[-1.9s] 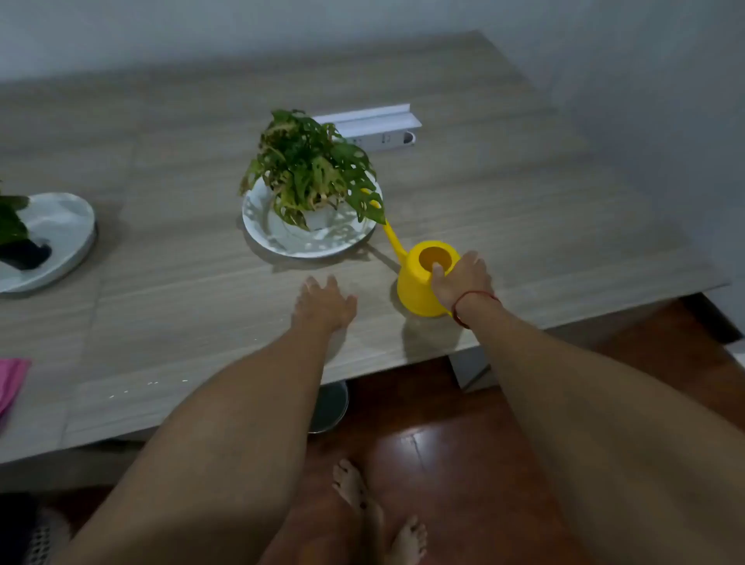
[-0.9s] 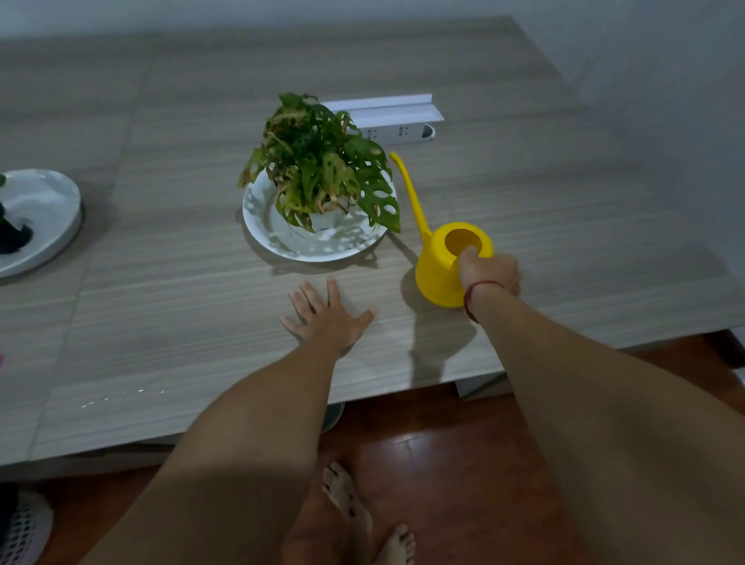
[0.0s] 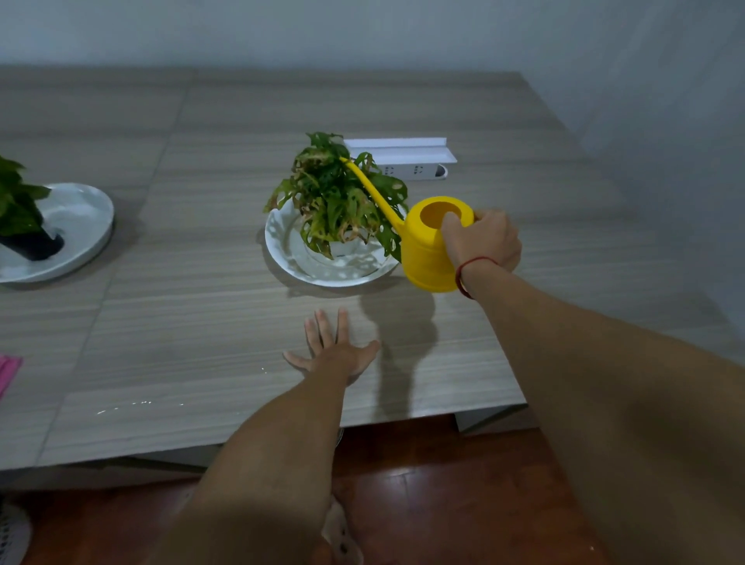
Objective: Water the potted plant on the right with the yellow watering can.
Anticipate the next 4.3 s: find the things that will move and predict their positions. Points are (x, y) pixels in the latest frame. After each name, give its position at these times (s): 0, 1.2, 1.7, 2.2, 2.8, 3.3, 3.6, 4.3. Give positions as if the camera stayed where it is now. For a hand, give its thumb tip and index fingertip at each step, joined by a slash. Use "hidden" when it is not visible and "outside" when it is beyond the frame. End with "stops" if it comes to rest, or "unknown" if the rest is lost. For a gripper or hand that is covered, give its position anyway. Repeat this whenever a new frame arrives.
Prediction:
yellow watering can: (432, 246) (456, 220) (459, 223) (462, 212) (456, 209) (456, 213) (456, 219) (458, 224)
right hand: (453, 217)/(457, 231) (468, 179)/(486, 179) (470, 180)/(490, 183) (474, 170)/(495, 171) (469, 166)/(490, 167) (468, 170)/(489, 170) (464, 174)/(486, 175) (469, 179)/(488, 181)

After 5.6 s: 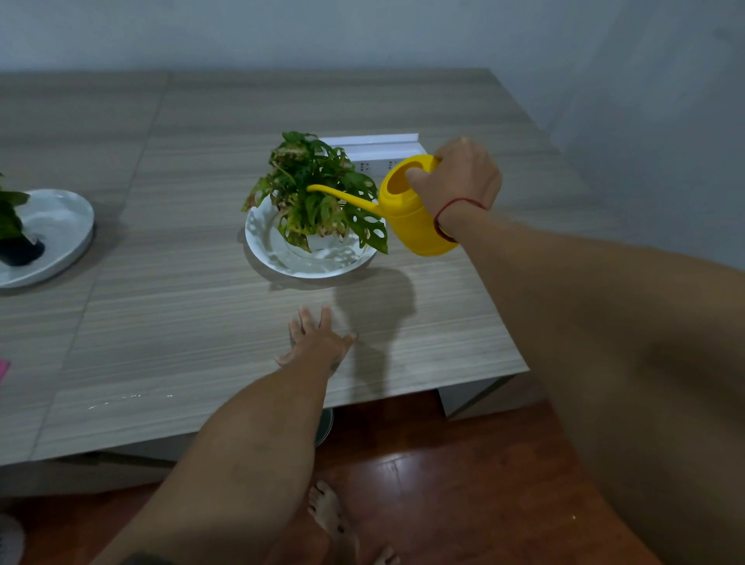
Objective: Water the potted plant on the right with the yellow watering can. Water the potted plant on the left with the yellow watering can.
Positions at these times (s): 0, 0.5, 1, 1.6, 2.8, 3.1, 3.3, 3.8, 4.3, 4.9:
yellow watering can: (411, 210) (412, 203) (408, 206) (412, 214) (124, 238) (47, 216) (51, 211) (52, 198) (54, 165) (28, 143)
left hand: (355, 335)/(323, 307) (354, 336)/(323, 308) (354, 336)/(322, 308) (355, 335)/(323, 307) (102, 318)/(66, 316) (54, 303)/(23, 303) (71, 300)/(43, 300) (81, 300)/(49, 305) stops
right hand: (416, 168)/(436, 168) (416, 160)/(436, 156) (412, 164)/(432, 165) (419, 168)/(440, 175) (116, 186)/(141, 205) (41, 172)/(67, 182) (42, 171)/(71, 174) (47, 159)/(72, 163) (23, 123)/(63, 130) outside/(21, 92)

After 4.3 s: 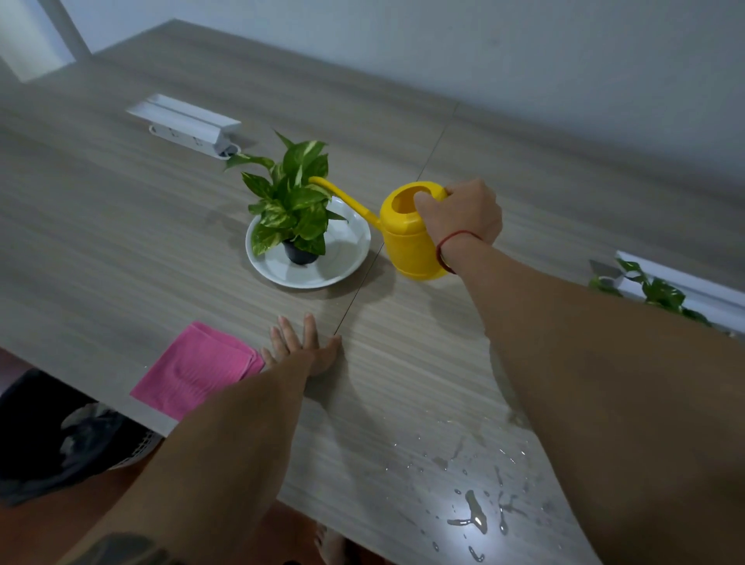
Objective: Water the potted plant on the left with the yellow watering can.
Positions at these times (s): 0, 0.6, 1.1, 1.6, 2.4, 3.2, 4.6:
yellow watering can: (412, 233) (407, 208) (413, 207) (417, 217) (415, 200) (423, 207) (415, 214)
right hand: (418, 192)/(436, 201) (405, 168)/(429, 159) (414, 167)/(437, 154) (416, 180)/(439, 167) (415, 164)/(436, 153) (421, 168)/(444, 154) (411, 178)/(436, 161)

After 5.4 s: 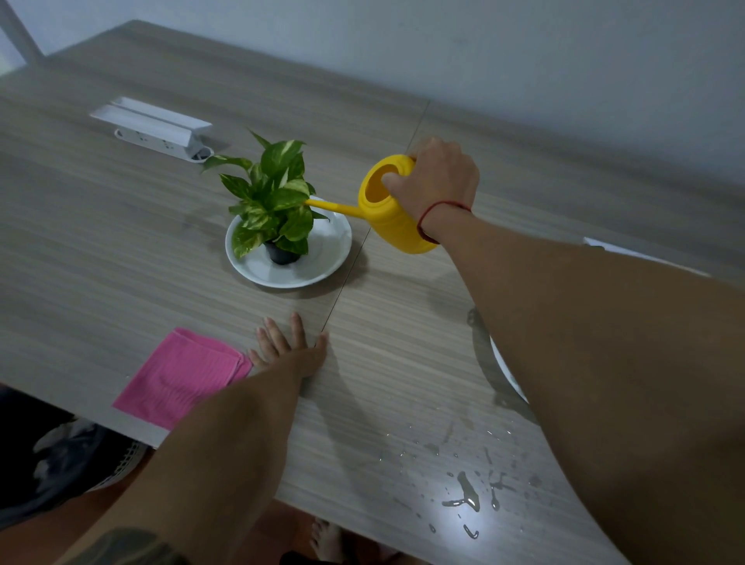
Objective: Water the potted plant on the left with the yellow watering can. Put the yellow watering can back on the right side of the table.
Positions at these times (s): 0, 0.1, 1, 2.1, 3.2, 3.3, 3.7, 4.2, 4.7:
yellow watering can: (392, 207) (391, 206) (389, 206) (400, 296) outside outside outside outside outside
left hand: (329, 332)/(295, 315) (328, 331)/(294, 315) (329, 332)/(295, 315) (322, 334)/(293, 318) (689, 471)/(619, 445) (691, 505)/(626, 475) (651, 561)/(612, 502) (646, 563)/(611, 503) (614, 517)/(567, 462)
right hand: (391, 170)/(412, 157) (389, 168)/(410, 155) (386, 169)/(408, 155) (423, 272)/(423, 296) outside outside outside outside outside

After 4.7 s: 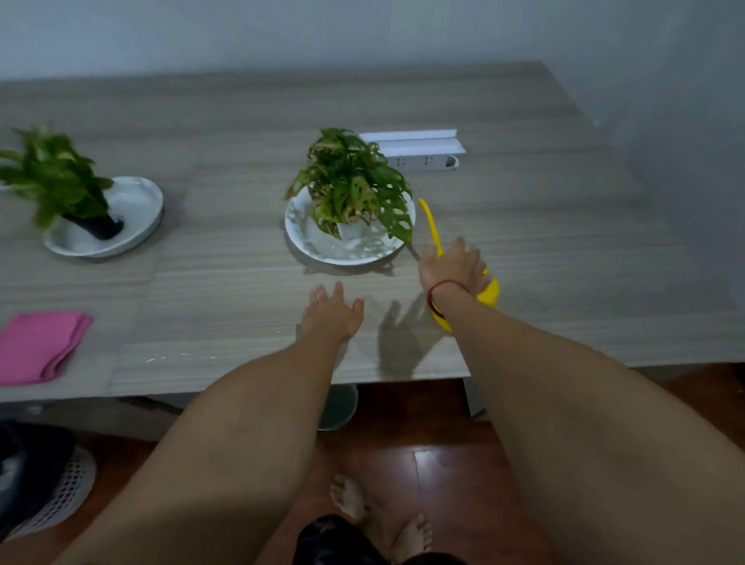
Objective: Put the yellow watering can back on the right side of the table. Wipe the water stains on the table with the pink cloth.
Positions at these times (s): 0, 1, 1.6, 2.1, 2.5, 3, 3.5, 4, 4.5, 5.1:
pink cloth: (38, 345) (53, 346) (82, 345) (150, 324) (165, 322) (167, 325) (179, 323) (218, 338) (204, 351) (296, 330)
left hand: (358, 296)/(334, 280) (0, 342)/outside (25, 332)/(24, 343) (61, 318)/(58, 320) (68, 328)/(57, 312) (67, 329)/(54, 315) (79, 334)/(60, 322) (110, 337)/(98, 320) (116, 339)/(113, 323) (174, 323)/(161, 309)
right hand: (434, 243)/(459, 243) (45, 331)/(46, 336) (67, 331)/(77, 327) (133, 303)/(155, 282) (99, 322)/(115, 296) (97, 335)/(110, 302) (115, 330)/(127, 300) (163, 339)/(169, 312) (145, 359)/(149, 331) (253, 324)/(260, 300)

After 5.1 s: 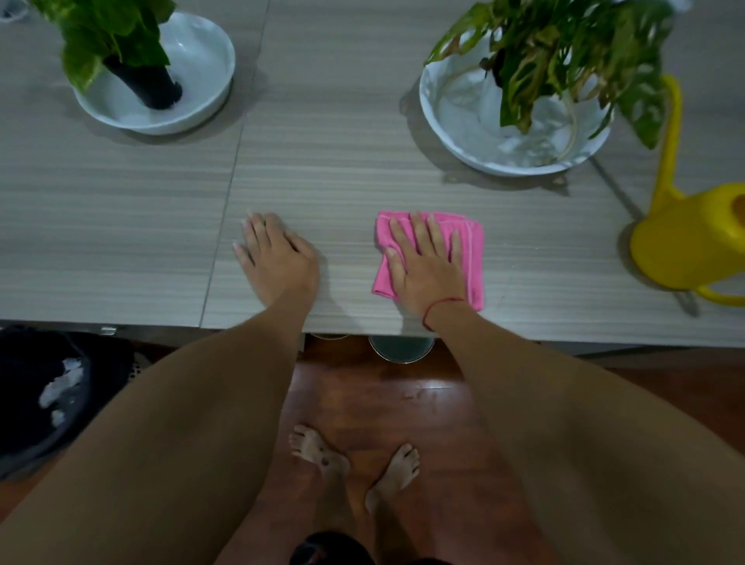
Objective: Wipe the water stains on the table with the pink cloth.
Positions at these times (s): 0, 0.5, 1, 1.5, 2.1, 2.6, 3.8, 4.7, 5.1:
pink cloth: (430, 260) (383, 268) (404, 246) (451, 288) (409, 262) (518, 287) (453, 245) (444, 277) (518, 269)
left hand: (283, 236)/(262, 214) (285, 236)/(262, 212) (286, 236)/(260, 212) (316, 238)/(295, 217) (321, 241)/(299, 217) (362, 224)/(340, 200) (352, 228)/(341, 198) (352, 228)/(340, 200) (356, 231)/(343, 204)
right hand: (393, 249)/(398, 215) (343, 267)/(346, 230) (362, 231)/(376, 198) (413, 278)/(416, 242) (370, 250)/(378, 217) (484, 264)/(508, 235) (418, 225)/(435, 195) (405, 265)/(420, 229) (477, 248)/(507, 220)

